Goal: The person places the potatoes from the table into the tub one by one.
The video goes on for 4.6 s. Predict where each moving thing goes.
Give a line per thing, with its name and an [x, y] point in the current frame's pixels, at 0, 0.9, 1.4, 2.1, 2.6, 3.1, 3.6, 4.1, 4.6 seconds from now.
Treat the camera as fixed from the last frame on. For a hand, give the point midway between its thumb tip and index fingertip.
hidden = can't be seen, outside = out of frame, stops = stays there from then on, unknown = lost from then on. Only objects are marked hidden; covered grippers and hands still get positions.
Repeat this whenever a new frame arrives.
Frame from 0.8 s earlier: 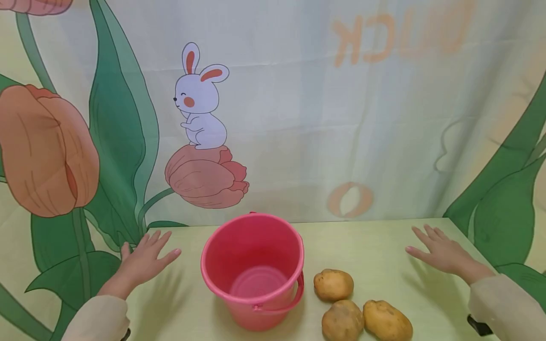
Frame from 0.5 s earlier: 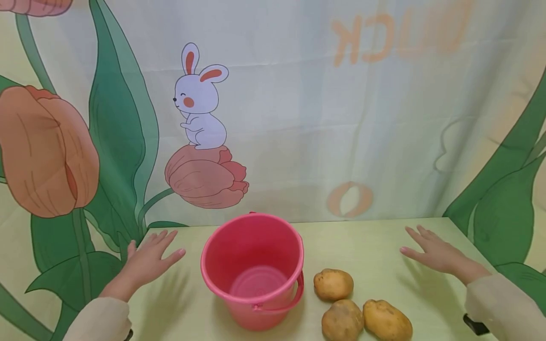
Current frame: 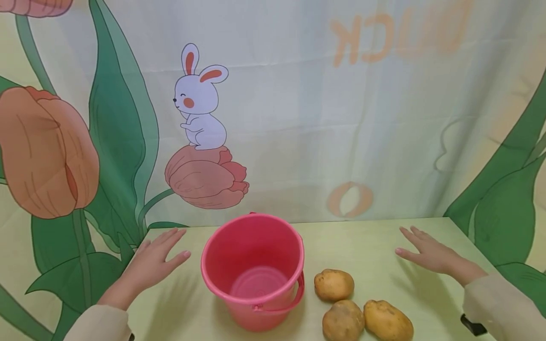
left hand: [196, 236] [205, 250] [211, 260] [218, 274] [221, 280] stops
right hand: [389, 234] [378, 237] unknown

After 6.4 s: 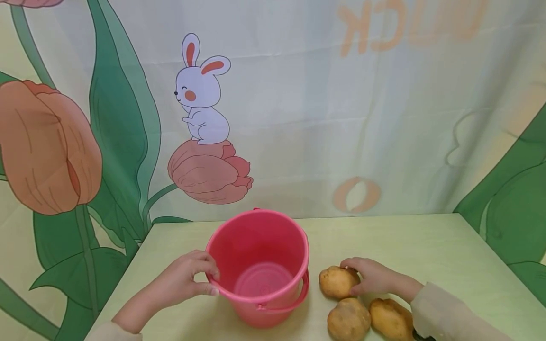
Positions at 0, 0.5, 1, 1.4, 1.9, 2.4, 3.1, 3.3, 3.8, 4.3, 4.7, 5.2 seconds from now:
small yellow potato: [340, 282] [339, 281] [343, 279] [343, 271] [344, 265] [343, 257] [342, 248] [343, 246] [345, 236] [346, 228] [347, 223] [338, 222]
right hand: [339, 271] [339, 271] [342, 269] [344, 262] [345, 257] [345, 249] [344, 241] [345, 239] [346, 230] [348, 222] [347, 217] [340, 214]

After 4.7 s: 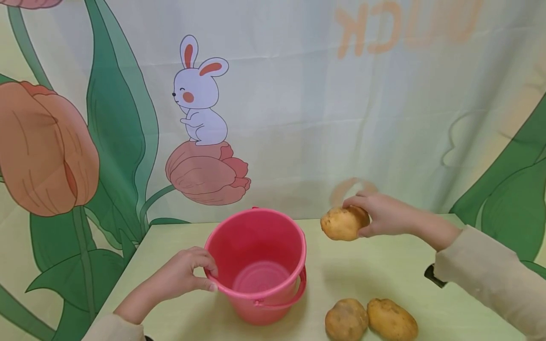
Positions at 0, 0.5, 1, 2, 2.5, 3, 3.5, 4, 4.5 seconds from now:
small yellow potato: [344, 224] [335, 222] [323, 222] [290, 234] [279, 243] [271, 253] [265, 262] [257, 271] [257, 275]
right hand: [344, 217] [337, 214] [325, 216] [294, 227] [283, 236] [275, 245] [270, 253] [263, 261] [262, 266]

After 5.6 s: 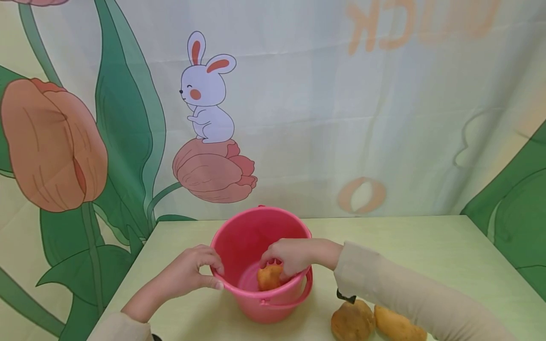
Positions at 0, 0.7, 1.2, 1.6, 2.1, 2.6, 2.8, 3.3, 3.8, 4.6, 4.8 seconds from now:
right hand: [271, 268] [271, 269] [271, 268] [278, 258] [284, 253] [292, 248] [295, 248] [300, 248] [309, 248] [319, 253] [319, 254]

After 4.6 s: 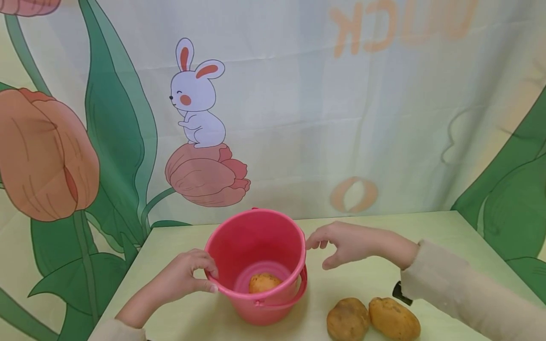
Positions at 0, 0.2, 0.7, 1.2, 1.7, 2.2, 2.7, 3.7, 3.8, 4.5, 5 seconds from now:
right hand: [311, 252] [311, 253] [316, 260] [318, 265] [322, 270] [324, 274] [328, 278] [329, 285] [329, 286] [329, 287] [332, 290]

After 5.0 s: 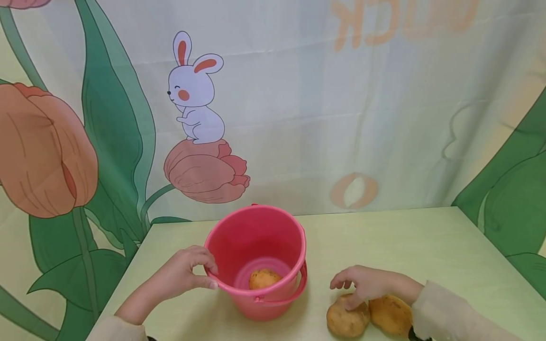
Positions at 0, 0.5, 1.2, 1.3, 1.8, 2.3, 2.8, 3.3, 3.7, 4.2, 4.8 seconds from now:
round brownish potato: [348, 315] [348, 315] [348, 315] [348, 315] [348, 316] [344, 317] [344, 317] [342, 316] [341, 312] [341, 304] [345, 297]
right hand: [332, 287] [334, 287] [340, 294] [341, 295] [343, 297] [341, 296] [341, 297] [340, 297] [339, 293] [341, 289] [345, 282]

